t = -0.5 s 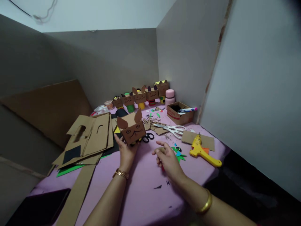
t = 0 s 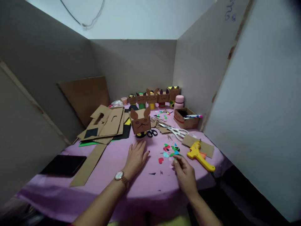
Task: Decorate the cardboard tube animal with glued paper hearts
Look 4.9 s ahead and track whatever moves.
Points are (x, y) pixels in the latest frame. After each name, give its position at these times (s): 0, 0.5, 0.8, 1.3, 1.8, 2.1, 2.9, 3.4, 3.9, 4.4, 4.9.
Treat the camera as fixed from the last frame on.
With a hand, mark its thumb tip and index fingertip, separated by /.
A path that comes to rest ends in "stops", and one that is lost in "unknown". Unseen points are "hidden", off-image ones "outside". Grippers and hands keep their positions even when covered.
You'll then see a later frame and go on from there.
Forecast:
green paper cutout: (175, 154) (175, 154) (175, 154) (175, 154) (175, 154) (175, 154) (175, 154) (175, 154) (175, 154) (177, 151) (149, 148)
left hand: (147, 151)/(147, 142) (152, 147)/(149, 136) (151, 146)/(149, 136) (134, 157)/(134, 150) (126, 156)/(128, 150) (126, 157)/(128, 151) (125, 159)/(127, 152) (128, 158)/(129, 152) (129, 158)/(130, 153) (130, 158)/(131, 153) (147, 147)/(148, 149)
right hand: (175, 160)/(172, 158) (176, 162)/(171, 160) (177, 162)/(174, 159) (191, 162)/(191, 159) (139, 137)/(155, 124) (131, 130)/(153, 119) (159, 126)/(172, 121) (184, 152)/(181, 150) (179, 157)/(179, 158) (181, 155)/(179, 157) (151, 149)/(150, 149)

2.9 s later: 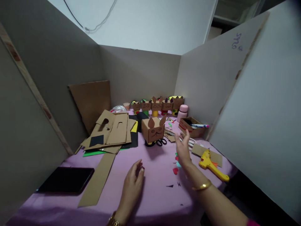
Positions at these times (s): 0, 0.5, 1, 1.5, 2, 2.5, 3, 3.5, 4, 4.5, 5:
green paper cutout: (188, 163) (188, 163) (188, 163) (191, 160) (165, 157) (158, 153) (155, 146) (155, 144) (154, 143) (159, 149) (195, 152)
left hand: (142, 169)/(142, 161) (145, 167)/(143, 161) (147, 168)/(144, 162) (147, 167)/(145, 162) (165, 155)/(164, 157) (158, 152)/(156, 154) (153, 148)/(153, 151) (151, 146)/(151, 147) (151, 145)/(151, 146) (158, 150)/(157, 151) (167, 160)/(166, 162)
right hand: (177, 134)/(186, 129) (201, 161)/(196, 158) (194, 166)/(193, 166) (197, 164)/(194, 166) (168, 157)/(167, 158) (159, 157)/(160, 156) (158, 147)/(157, 146) (156, 145)/(156, 144) unknown

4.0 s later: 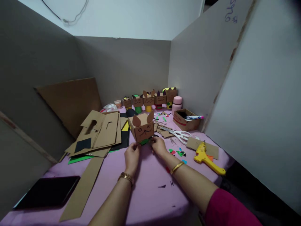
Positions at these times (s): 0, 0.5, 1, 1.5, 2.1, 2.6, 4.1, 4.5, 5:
cardboard animal with black tube body: (142, 128) (142, 128) (142, 128) (142, 128) (142, 128) (141, 127) (132, 163) (133, 161) (131, 159)
green paper cutout: (144, 143) (150, 148) (187, 148) (186, 157) (187, 160) stops
left hand: (141, 145)/(141, 145) (148, 151)/(147, 151) (157, 160)/(156, 162) (156, 161)/(157, 164) (152, 170)/(155, 166) (135, 172)/(137, 170) (85, 176)/(95, 163) (84, 178)/(89, 164) (90, 176)/(90, 164)

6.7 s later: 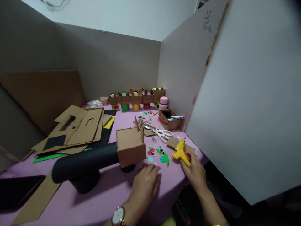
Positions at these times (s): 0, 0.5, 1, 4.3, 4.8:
yellow hot glue gun: (181, 154) (186, 148) (185, 155) (131, 216) (128, 215)
red paper heart: (145, 167) (145, 167) hidden (112, 206) (110, 206)
left hand: (157, 175)/(161, 170) (163, 184)/(168, 179) (141, 174)/(147, 167) (107, 209)/(114, 204) (106, 213)/(112, 201)
right hand: (182, 160)/(185, 154) (183, 155)/(185, 150) (182, 162)/(185, 156) outside unknown

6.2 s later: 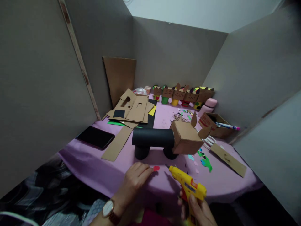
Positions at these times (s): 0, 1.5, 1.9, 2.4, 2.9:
red paper heart: (156, 168) (144, 153) stops
left hand: (150, 175)/(155, 173) (142, 156)/(143, 157) (141, 155)/(142, 157) (141, 155)/(138, 152) (147, 154)/(124, 137)

